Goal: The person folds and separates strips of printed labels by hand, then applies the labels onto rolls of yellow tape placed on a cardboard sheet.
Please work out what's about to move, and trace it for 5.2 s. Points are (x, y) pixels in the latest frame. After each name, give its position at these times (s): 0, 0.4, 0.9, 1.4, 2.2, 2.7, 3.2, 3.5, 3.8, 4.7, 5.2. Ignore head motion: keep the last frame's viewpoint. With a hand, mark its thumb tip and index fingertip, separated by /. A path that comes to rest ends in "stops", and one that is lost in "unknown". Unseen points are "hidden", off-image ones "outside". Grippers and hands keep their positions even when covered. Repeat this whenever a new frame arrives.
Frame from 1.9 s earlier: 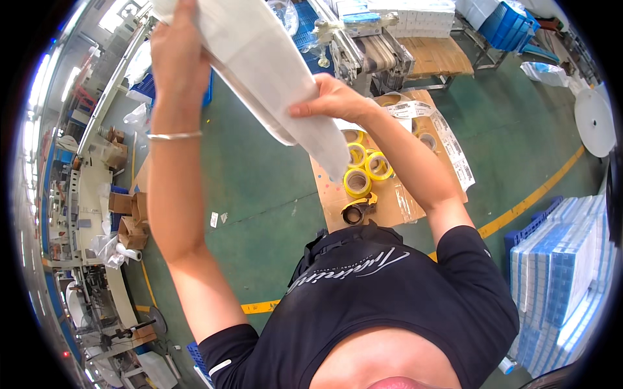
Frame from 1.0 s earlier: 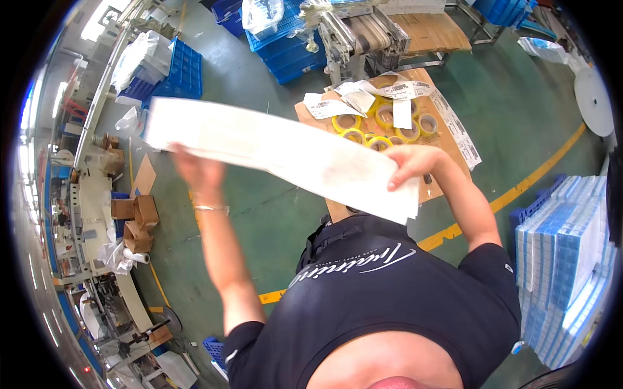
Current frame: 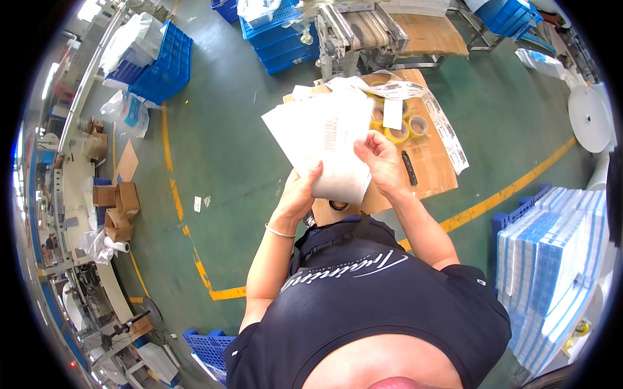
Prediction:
folded stack of white label strips: (326, 141) (316, 147) (315, 147) (320, 159) (335, 156) (376, 178) (344, 138) (354, 129) (338, 104) (394, 162) (401, 193)
left hand: (318, 160)/(327, 151) (325, 165)/(326, 153) (319, 165)/(319, 152) (326, 175)/(322, 160) (305, 160)/(312, 166) (240, 130)/(240, 124) (314, 144)/(332, 143) (339, 156)/(352, 148) (323, 119)/(330, 114) (362, 115)/(365, 116) (394, 155)/(395, 155)
right hand: (356, 144)/(353, 137) (348, 159)/(349, 147) (363, 152)/(362, 138) (359, 172)/(356, 148) (369, 169)/(365, 149) (390, 187)/(379, 166) (370, 164)/(367, 144) (360, 152)/(366, 138) (362, 164)/(362, 129) (404, 229)/(404, 223) (400, 254)/(402, 250)

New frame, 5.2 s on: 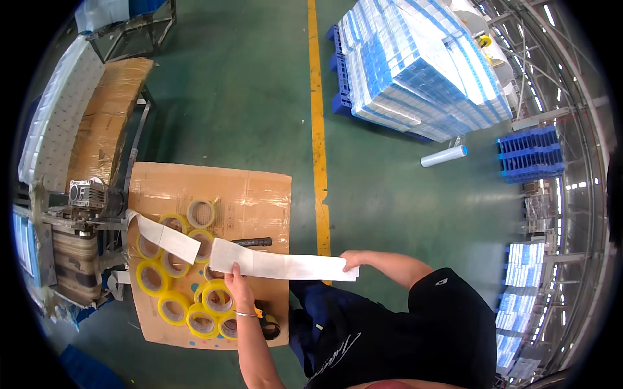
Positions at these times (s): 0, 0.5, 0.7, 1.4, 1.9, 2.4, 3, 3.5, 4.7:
folded stack of white label strips: (282, 265) (270, 264) (269, 266) (255, 251) (259, 261) (251, 274) (245, 276) stops
long printed barcode label strip: (162, 235) (162, 235) (162, 235) (162, 235) (162, 235) (162, 235) (164, 234) (162, 248) outside
yellow tape roll: (213, 273) (213, 273) (215, 273) (219, 272) (222, 268) stops
left hand: (235, 262)/(235, 256) (229, 265)/(232, 261) (222, 269)/(225, 265) (242, 272)/(229, 271) (237, 279)/(231, 278) (236, 275)/(235, 275) (214, 290)/(213, 286) (184, 256)/(182, 250) outside
right hand: (345, 272)/(341, 264) (317, 277)/(313, 271) (313, 266)/(309, 247) (263, 244)/(264, 243) (263, 251)/(260, 248) (230, 256)/(227, 251) (188, 233)/(187, 229) (193, 254)/(176, 238) outside

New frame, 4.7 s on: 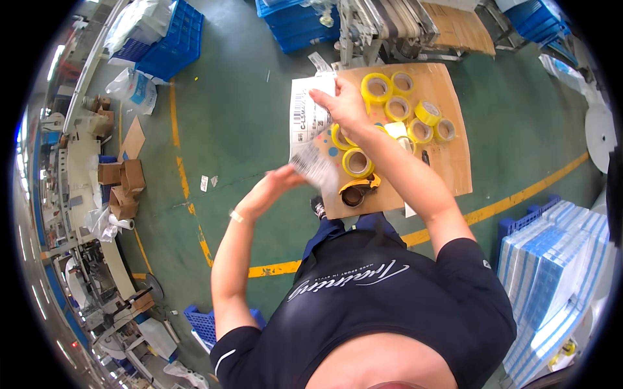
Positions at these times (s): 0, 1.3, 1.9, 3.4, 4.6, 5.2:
long printed barcode label strip: (310, 126) (216, 86) (262, 83) (347, 195) (180, 85) (153, 86)
left hand: (273, 171)/(305, 166) (85, 64)/(95, 39) (118, 52)/(127, 32) (261, 144)/(312, 129) (73, 50)/outside unknown
right hand: (313, 89)/(316, 81) (364, 149)/(354, 134) (430, 173)/(426, 164) (356, 195)/(353, 191) (471, 85)/(461, 79) (153, 70)/(169, 52)

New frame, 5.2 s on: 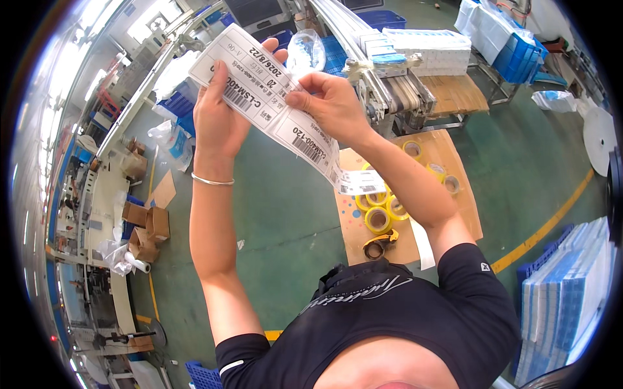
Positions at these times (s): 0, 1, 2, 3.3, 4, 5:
long printed barcode label strip: (277, 109) (281, 134) (286, 147) (319, 177) (308, 183) (310, 169)
left hand: (218, 60)/(254, 41) (192, 105)/(217, 74) (194, 127)/(202, 101) (291, 182)/(300, 166) (281, 175)/(278, 150) (219, 139)/(231, 121)
right hand: (289, 98)/(290, 94) (314, 99)/(309, 89) (305, 131)/(305, 142) (288, 97)/(295, 87) (371, 100)/(361, 100) (431, 204)/(428, 202)

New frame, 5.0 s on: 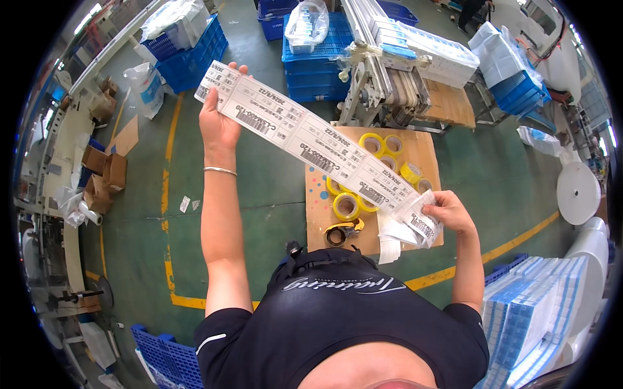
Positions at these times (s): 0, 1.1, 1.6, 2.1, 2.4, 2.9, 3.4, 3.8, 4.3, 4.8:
long printed barcode label strip: (311, 144) (323, 119) (337, 138) (344, 162) (346, 175) (364, 181) (369, 195) (360, 164) (354, 183) (354, 103)
left hand: (212, 86)/(231, 68) (315, 104)/(331, 67) (345, 128)/(348, 93) (325, 120)/(341, 110) (323, 125)/(336, 117) (280, 117)/(292, 105) (353, 238)/(363, 228) (317, 241)/(319, 237) (318, 121)/(351, 122) outside/(341, 2)
right hand: (422, 209)/(419, 207) (344, 141)/(346, 130) (349, 148)/(345, 132) (354, 141)/(353, 150) (357, 145)/(355, 152) (376, 146)/(364, 157) (387, 133)/(363, 142) (394, 117)/(373, 124) (380, 183)/(372, 191) (454, 152)/(438, 161)

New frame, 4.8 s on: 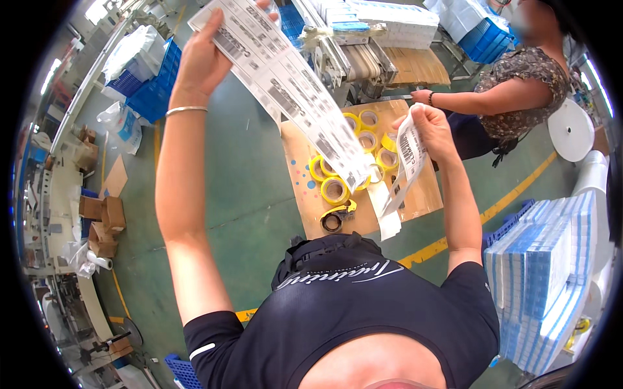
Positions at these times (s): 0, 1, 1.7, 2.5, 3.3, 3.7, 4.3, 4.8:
long printed barcode label strip: (287, 88) (316, 123) (316, 139) (333, 175) (330, 166) (312, 121) (273, 69) (226, 57)
left hand: (216, 5)/outside (291, 70)/(309, 51) (270, 99)/(299, 75) (338, 198)/(347, 186) (270, 125)/(318, 119) (248, 63)/(278, 49) outside (162, 3)/outside
right hand: (413, 107)/(400, 121) (304, 47)/(307, 50) (312, 109)/(307, 111) (356, 130)/(342, 144) (337, 151)/(331, 156) (354, 152)/(350, 154) (341, 154)/(337, 157) (372, 111)/(369, 118)

